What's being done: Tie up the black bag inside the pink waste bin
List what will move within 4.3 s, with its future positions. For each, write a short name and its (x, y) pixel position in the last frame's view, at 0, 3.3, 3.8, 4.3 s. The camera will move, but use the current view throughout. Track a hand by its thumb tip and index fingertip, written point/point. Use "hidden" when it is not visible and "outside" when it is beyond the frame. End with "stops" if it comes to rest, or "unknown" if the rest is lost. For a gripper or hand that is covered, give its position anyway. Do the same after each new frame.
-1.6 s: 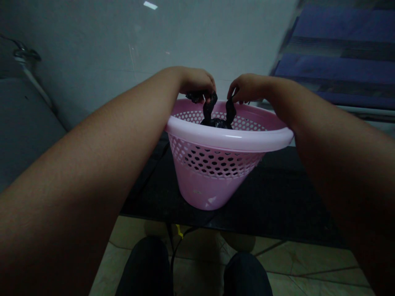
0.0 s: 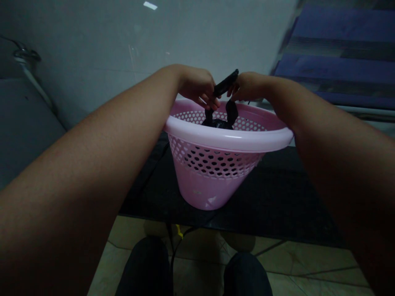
left hand: (212, 100)/(221, 100) (217, 78)/(218, 76) (218, 77)/(222, 72) (220, 75)/(222, 74)
right hand: (225, 97)/(224, 96) (228, 61)/(223, 57) (222, 61)/(221, 64) (226, 66)/(216, 58)

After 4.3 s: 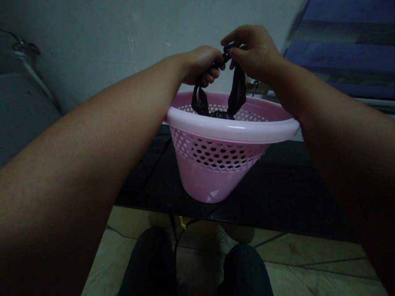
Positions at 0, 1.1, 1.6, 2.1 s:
left hand: (224, 64)/(225, 63) (223, 69)/(224, 72) (224, 68)/(227, 73) (232, 58)/(230, 68)
right hand: (230, 54)/(219, 45) (230, 53)/(223, 54) (228, 58)/(225, 56) (224, 59)/(222, 55)

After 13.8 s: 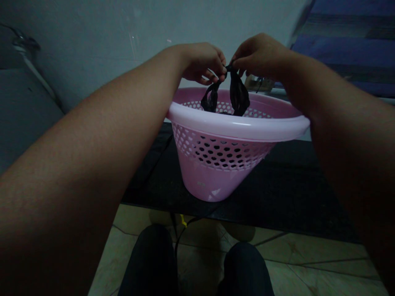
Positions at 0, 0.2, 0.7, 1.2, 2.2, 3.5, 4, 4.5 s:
left hand: (223, 77)/(228, 67) (222, 78)/(228, 69) (219, 79)/(226, 70) (225, 77)/(226, 70) (218, 79)/(223, 77) (219, 82)/(225, 79) (220, 82)/(226, 79) (219, 82)/(222, 80)
right hand: (236, 66)/(230, 69) (237, 67)/(233, 71) (234, 68)/(232, 73) (232, 70)/(230, 73) (235, 72)/(227, 71) (234, 73)/(229, 75) (235, 74)/(231, 77) (235, 76)/(233, 79)

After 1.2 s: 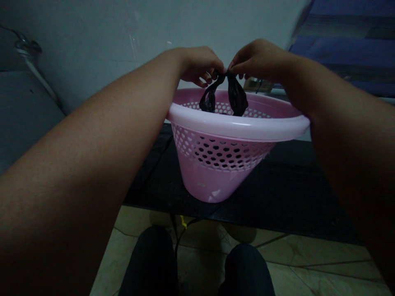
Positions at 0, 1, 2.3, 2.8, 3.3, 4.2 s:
left hand: (224, 78)/(225, 71) (218, 80)/(222, 78) (219, 83)/(224, 80) (220, 83)/(225, 80) (218, 83)/(222, 81) (217, 84)/(225, 84)

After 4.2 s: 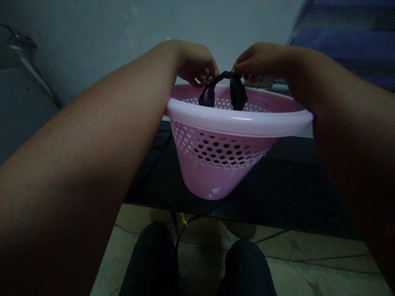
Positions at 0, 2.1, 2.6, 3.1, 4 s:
left hand: (217, 79)/(225, 79) (217, 83)/(221, 81) (217, 84)/(222, 84) (216, 85)/(216, 81) (210, 86)/(216, 89)

